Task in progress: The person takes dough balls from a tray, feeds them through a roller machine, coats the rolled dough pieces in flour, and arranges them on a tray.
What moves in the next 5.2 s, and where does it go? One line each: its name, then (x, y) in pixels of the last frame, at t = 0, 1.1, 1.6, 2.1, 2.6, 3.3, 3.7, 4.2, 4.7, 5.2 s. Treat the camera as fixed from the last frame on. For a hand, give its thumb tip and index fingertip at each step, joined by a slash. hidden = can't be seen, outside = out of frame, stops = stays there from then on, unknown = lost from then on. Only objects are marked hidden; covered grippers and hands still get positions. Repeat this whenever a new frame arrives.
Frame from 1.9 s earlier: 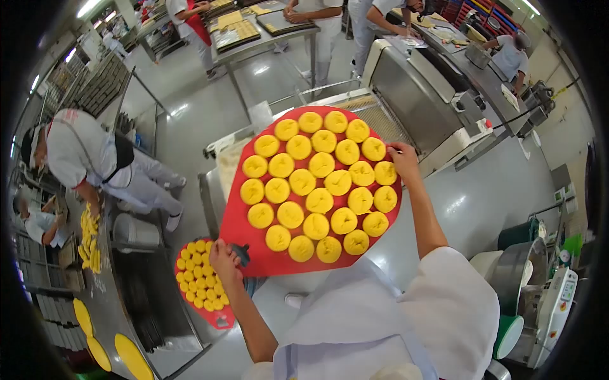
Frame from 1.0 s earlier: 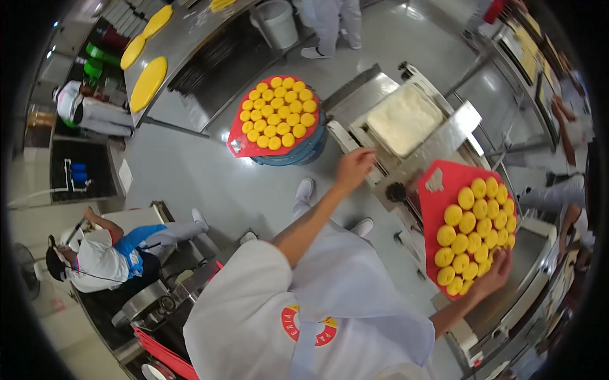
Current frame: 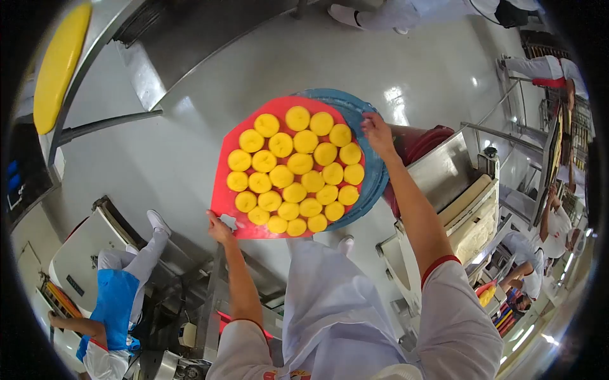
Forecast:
red plastic tray: (290, 168) (452, 361) (457, 343) (466, 314) (464, 307) stops
yellow dough ball: hidden hidden hidden hidden (471, 332) (470, 329) (486, 365) (483, 366) hidden hidden
yellow dough ball: hidden hidden hidden (466, 303) (467, 301) (481, 302) (483, 323) (478, 347) hidden hidden
yellow dough ball: hidden hidden hidden hidden hidden hidden hidden hidden (495, 290) (502, 327)
left hand: (206, 210)/(220, 218) outside (480, 329)/(484, 321) (488, 291)/(492, 283) (476, 328)/(482, 319) (476, 332)/(485, 328) (488, 346)/(491, 340) (484, 361)/(489, 352) (496, 297)/(500, 287) (515, 298)/(517, 290)
right hand: (367, 117)/(362, 116) (499, 351)/(498, 336) (469, 364)/(468, 354) (479, 339)/(473, 331) (468, 338)/(475, 333) (459, 339)/(464, 338) (488, 368)/(488, 367) (479, 367)/(483, 363) (491, 339)/(494, 335) (505, 327)/(509, 317)

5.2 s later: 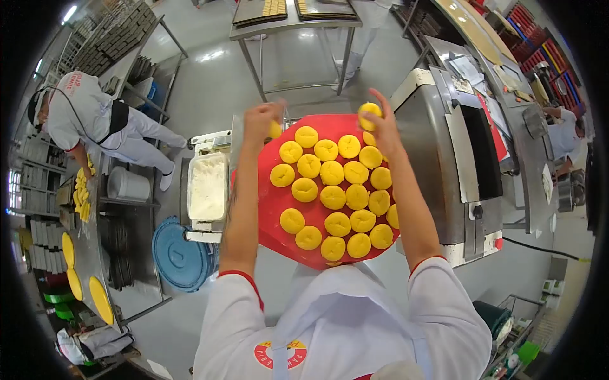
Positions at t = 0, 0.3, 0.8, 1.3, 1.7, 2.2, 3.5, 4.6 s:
yellow dough ball: (370, 116) (431, 128) (524, 162) (482, 156) hidden hidden hidden hidden
handful of yellow dough balls: hidden (304, 135) (319, 151) (366, 159) (508, 176) (470, 181) hidden hidden
yellow dough ball: hidden hidden hidden hidden hidden hidden (373, 136) (523, 148)
left hand: (277, 112)/(276, 105) (309, 137)/(307, 121) (328, 153)/(320, 141) (366, 158)/(362, 145) (519, 169)/(515, 148) (480, 165)/(476, 152) (366, 137)/(356, 123) (506, 136)/(498, 129)
right hand: (364, 109)/(368, 93) (340, 156)/(345, 139) (526, 157)/(528, 155) (509, 143)/(511, 140) (525, 187)/(543, 164) (513, 151)/(512, 138) (421, 143)/(428, 136) (531, 148)/(533, 138)

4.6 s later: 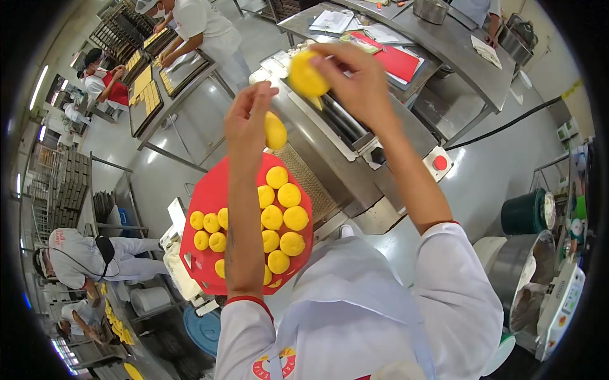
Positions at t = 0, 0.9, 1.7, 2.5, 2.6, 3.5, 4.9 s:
yellow dough ball: (277, 178) (277, 177) (254, 162) (318, 70) hidden hidden hidden
bunch of yellow dough rolls: hidden hidden hidden hidden hidden (183, 280) (171, 297)
left hand: (268, 92)/(268, 89) (282, 173)/(270, 165) (258, 159)/(248, 151) (199, 160)/(209, 133) (185, 209)/(193, 186) (188, 283)/(185, 284) (168, 293)/(170, 291)
right hand: (317, 61)/(316, 48) (287, 153)/(296, 144) (298, 106)/(306, 72) (315, 78)/(319, 60) (318, 71)/(328, 60) (168, 304)/(170, 294) (172, 319)/(177, 319)

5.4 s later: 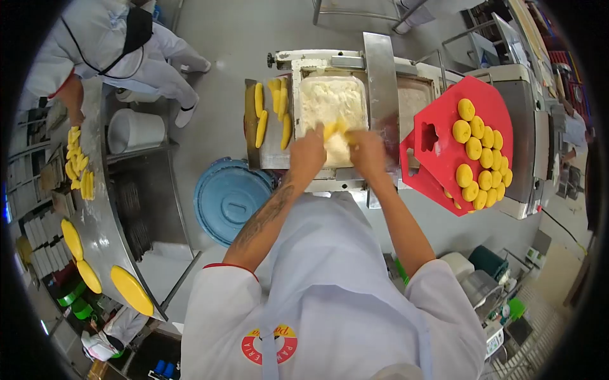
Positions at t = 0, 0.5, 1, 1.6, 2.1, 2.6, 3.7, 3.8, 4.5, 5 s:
bunch of yellow dough rolls: (329, 131) (322, 144) (210, 231) hidden hidden hidden hidden hidden hidden hidden
yellow dough roll: (346, 133) (346, 149) (271, 173) hidden hidden hidden hidden hidden hidden hidden
bunch of yellow dough rolls: hidden hidden (256, 133) (256, 133) (265, 124) (250, 134) (303, 109) (325, 104) (260, 181) (188, 204)
bunch of yellow dough rolls: (279, 98) (279, 98) (279, 98) (279, 98) (277, 92) (274, 105) (341, 137) (369, 116) (334, 132) (230, 153)
left hand: (317, 148)/(319, 124) (339, 159)/(337, 155) (210, 231)/(206, 224) (181, 162)/(180, 158) (276, 128)/(260, 120) (249, 123)/(252, 121) (309, 119)/(299, 97) (329, 130)/(327, 119) (247, 183)/(259, 174) (181, 212)/(184, 198)
right hand: (353, 144)/(350, 135) (350, 158)/(354, 157) (272, 173)/(272, 166) (239, 96)/(240, 91) (259, 108)/(282, 91) (267, 103)/(268, 103) (346, 142)/(345, 125) (374, 126)/(376, 104) (332, 134)/(329, 128) (222, 155)/(216, 150)

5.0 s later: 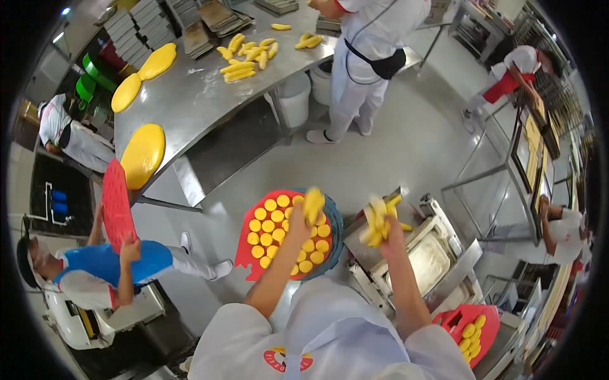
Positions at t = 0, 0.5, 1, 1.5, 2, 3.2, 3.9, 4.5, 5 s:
yellow dough roll: (384, 232) (384, 232) (380, 234) (396, 254) (435, 270) hidden hidden hidden hidden
pair of yellow dough rolls: (402, 221) (402, 221) (404, 215) (396, 205) (454, 247) outside hidden hidden hidden
yellow dough ball: hidden hidden hidden hidden hidden hidden (483, 369) (486, 359) (493, 379)
yellow dough ball: hidden hidden hidden hidden hidden hidden (488, 343) (485, 322) (496, 339)
left hand: (299, 201)/(312, 198) (332, 196)/(337, 200) (400, 215)/(400, 208) (388, 206)/(390, 202) (444, 254)/(450, 242) (225, 77)/(219, 66) (470, 330)/(474, 323) (486, 321)/(490, 313) (490, 337)/(493, 328)
right hand: (391, 222)/(385, 213) (376, 209)/(357, 211) (375, 231)/(387, 232) (396, 259)/(401, 255) (435, 274)/(439, 271) (381, 105)/(381, 83) outside (483, 351)/(490, 353) (493, 370)/(495, 362)

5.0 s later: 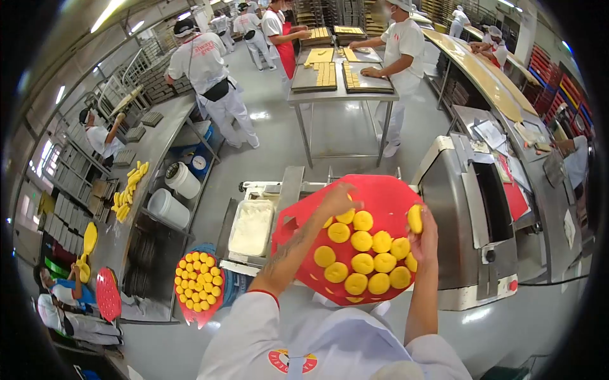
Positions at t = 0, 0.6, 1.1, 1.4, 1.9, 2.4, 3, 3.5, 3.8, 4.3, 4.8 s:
yellow dough ball: (415, 218) (571, 188) hidden hidden hidden hidden hidden hidden hidden hidden hidden
yellow dough ball: (350, 195) (379, 183) (514, 208) hidden hidden hidden hidden hidden hidden hidden hidden
yellow dough ball: hidden (358, 202) (402, 214) (407, 222) (484, 184) hidden hidden hidden hidden hidden hidden
yellow dough ball: hidden (362, 215) (362, 215) (362, 215) (348, 214) (432, 215) (559, 193) (505, 220) (512, 224) hidden hidden
yellow dough ball: hidden hidden hidden hidden hidden hidden (355, 197) (413, 234) (490, 213) hidden hidden
yellow dough ball: hidden hidden hidden hidden hidden hidden hidden (388, 224) (388, 224) (326, 216) hidden
left hand: (361, 202)/(353, 194) (371, 177)/(373, 173) (436, 201)/(434, 201) (426, 213)/(427, 207) (350, 214)/(342, 204) (407, 203)/(397, 193) (353, 184)/(363, 180) (417, 216)/(418, 215) (457, 223)/(449, 209) (334, 217)/(325, 208) (339, 236)/(336, 216)
right hand: (422, 213)/(416, 206) (558, 175)/(566, 169) (503, 205)/(511, 193) (481, 227)/(496, 206) (500, 180)/(507, 173) (431, 210)/(428, 199) (557, 185)/(562, 181) (511, 205)/(516, 199) (485, 216)/(494, 199) (425, 223)/(431, 211) (364, 239)/(365, 230)

